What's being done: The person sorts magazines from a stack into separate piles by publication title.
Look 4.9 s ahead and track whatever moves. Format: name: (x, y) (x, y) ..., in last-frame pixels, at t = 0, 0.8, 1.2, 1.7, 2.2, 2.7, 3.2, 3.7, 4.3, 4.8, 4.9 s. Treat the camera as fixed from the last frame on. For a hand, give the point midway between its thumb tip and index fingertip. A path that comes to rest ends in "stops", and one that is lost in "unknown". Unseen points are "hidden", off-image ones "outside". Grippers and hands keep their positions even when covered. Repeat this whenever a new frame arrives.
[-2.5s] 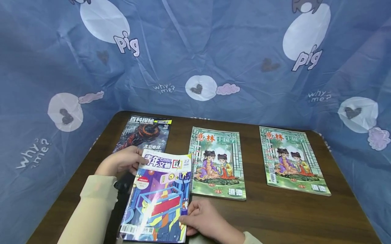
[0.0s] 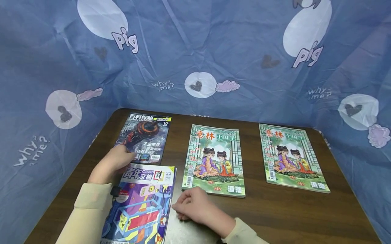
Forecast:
left hand: (134, 157) (175, 138) (183, 140) (185, 146) (185, 148) (184, 147) (184, 147) (187, 148) (189, 151) stops
right hand: (174, 202) (208, 161) (226, 151) (241, 150) (245, 152) (244, 153) (242, 152) (239, 152) (237, 154) stops

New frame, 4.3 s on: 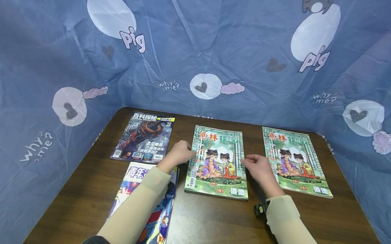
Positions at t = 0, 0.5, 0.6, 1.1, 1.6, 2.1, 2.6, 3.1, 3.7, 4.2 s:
green magazine with two girls on the cover: (218, 161) (218, 161) (218, 161) (219, 160) (220, 160) (221, 160) (224, 157) (235, 155) (248, 156) (262, 160)
left hand: (192, 152) (191, 154) (191, 154) (193, 151) (196, 149) (197, 150) (200, 145) (208, 147) (221, 148) (233, 150)
right hand: (240, 156) (238, 159) (238, 159) (238, 159) (239, 159) (239, 159) (242, 158) (253, 157) (267, 160) (281, 163)

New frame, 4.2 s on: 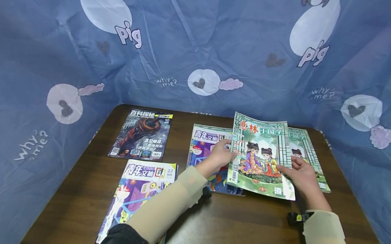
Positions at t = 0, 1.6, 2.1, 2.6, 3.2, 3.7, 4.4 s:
green magazine with two girls on the cover: (260, 157) (291, 163) (297, 163) (296, 161) stops
left hand: (232, 147) (261, 155) (264, 160) (260, 161) stops
right hand: (279, 159) (305, 164) (310, 163) stops

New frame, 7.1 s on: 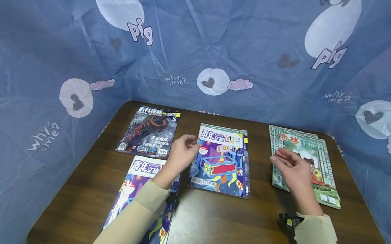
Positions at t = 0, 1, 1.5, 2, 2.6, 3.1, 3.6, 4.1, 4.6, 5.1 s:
left hand: (196, 140) (187, 144) (189, 146) (192, 148) (195, 148) (196, 148) (195, 149) (196, 149) (199, 151) (199, 151)
right hand: (270, 150) (265, 154) (260, 154) (254, 155) (247, 155) (243, 155) (241, 156) stops

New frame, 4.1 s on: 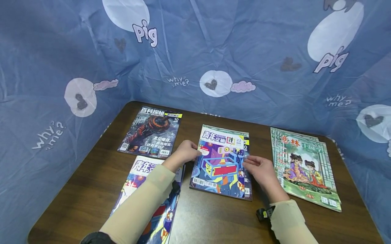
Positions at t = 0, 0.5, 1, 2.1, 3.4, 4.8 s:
purple illustrated magazine: (219, 161) (220, 161) (220, 160) (223, 158) (202, 178) (162, 203)
left hand: (198, 150) (201, 152) (201, 152) (202, 149) (181, 164) (146, 186)
right hand: (241, 157) (241, 157) (241, 157) (240, 160) (219, 178) (185, 204)

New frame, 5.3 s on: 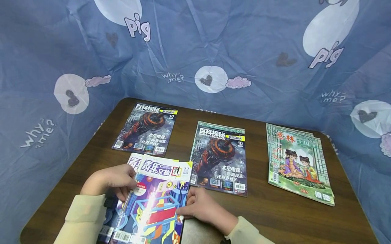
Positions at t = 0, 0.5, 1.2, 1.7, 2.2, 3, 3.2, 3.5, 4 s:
left hand: (137, 185) (139, 173) (176, 145) (193, 140) (193, 142) stops
right hand: (180, 203) (187, 200) (208, 165) (230, 152) (244, 151) (244, 152) (243, 153) stops

